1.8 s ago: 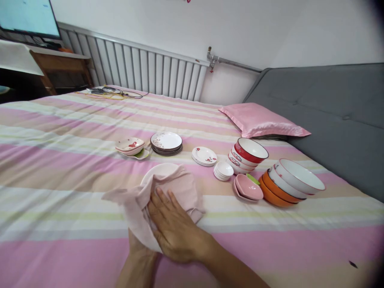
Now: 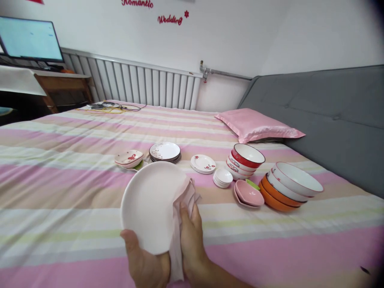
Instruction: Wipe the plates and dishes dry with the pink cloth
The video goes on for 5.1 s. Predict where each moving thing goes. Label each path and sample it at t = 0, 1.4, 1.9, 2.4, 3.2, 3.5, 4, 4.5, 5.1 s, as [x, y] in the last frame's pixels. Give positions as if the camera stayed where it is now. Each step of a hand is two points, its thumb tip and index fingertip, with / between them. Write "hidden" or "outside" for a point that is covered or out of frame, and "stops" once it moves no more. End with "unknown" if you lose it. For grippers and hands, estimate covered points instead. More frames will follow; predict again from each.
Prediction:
plain white plate: [157, 207] [160, 209] [163, 200] [187, 240] [159, 209] [160, 204] [185, 223] [174, 222] [171, 221]
pink cloth: hidden [187, 216] [190, 208] [202, 210] [181, 222] [183, 216] [207, 205] [196, 206] [195, 214]
left hand: [124, 226]/[139, 203] [134, 210]/[138, 208] [143, 210]/[146, 203] [172, 211]/[175, 213] [135, 210]/[140, 210] [141, 216]/[147, 210] [151, 204]/[164, 202] [156, 207]/[160, 206] [155, 207]/[159, 204]

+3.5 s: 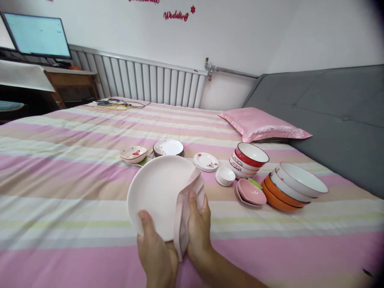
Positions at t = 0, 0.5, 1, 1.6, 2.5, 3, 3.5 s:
plain white plate: [164, 198] [188, 215] [177, 215] [174, 213] [178, 219] [160, 202] [185, 204]
pink cloth: [186, 210] [210, 200] [199, 200] [198, 208] [202, 206] [184, 214] [213, 198]
left hand: [146, 208]/[151, 203] [156, 196]/[168, 196] [160, 200]/[164, 199] [159, 200]/[163, 198] [162, 200]/[166, 202] [140, 213]/[145, 208] [151, 196]/[163, 189]
right hand: [193, 191]/[197, 184] [205, 181]/[199, 178] [193, 182]/[190, 179] [192, 189]/[193, 176] [192, 182]/[194, 187] [188, 195]/[192, 186] [206, 174]/[202, 173]

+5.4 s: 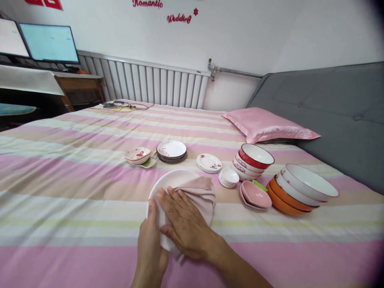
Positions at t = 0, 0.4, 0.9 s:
plain white plate: [175, 203] [159, 205] [176, 204]
pink cloth: [197, 202] [170, 214] [194, 206]
left hand: [157, 200]/[163, 194] [137, 200]/[153, 194] [162, 201]/[172, 193]
right hand: [162, 228]/[158, 196] [178, 226]/[170, 204] [167, 223]/[161, 194]

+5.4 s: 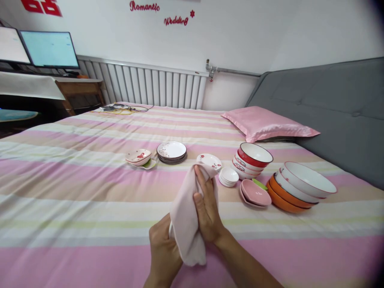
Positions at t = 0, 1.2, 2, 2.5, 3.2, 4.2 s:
plain white plate: [186, 204] hidden [171, 190] [206, 154] hidden [208, 159]
pink cloth: [189, 214] [153, 230] [168, 232] stops
right hand: [195, 194]/[197, 168] [153, 249]/[139, 240] [191, 189]/[188, 194] [205, 160]/[204, 160] unknown

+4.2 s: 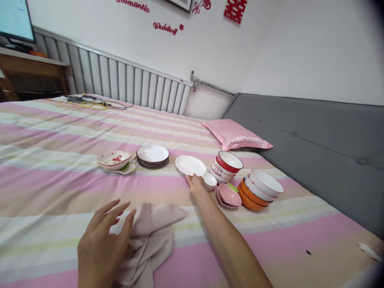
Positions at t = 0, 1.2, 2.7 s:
pink cloth: [151, 238] [151, 238] [173, 213]
dark-rimmed floral plate: [152, 154] [152, 156] [101, 212]
left hand: [132, 211]/[129, 205] [128, 216]/[125, 208] [70, 220]/[75, 207]
right hand: [195, 168]/[194, 169] [162, 155]/[162, 157] [200, 186]/[201, 188]

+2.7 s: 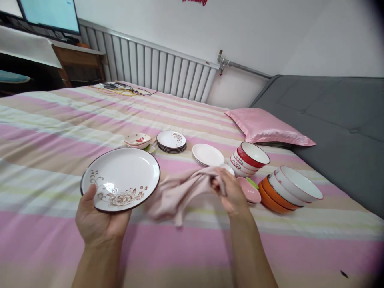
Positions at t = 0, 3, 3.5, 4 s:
pink cloth: [183, 192] [173, 206] [162, 211] [161, 204]
dark-rimmed floral plate: [121, 179] hidden [164, 198] [158, 187]
right hand: [213, 172]/[214, 175] [172, 194]/[181, 168] [154, 212]/[158, 179] [168, 194]/[182, 171]

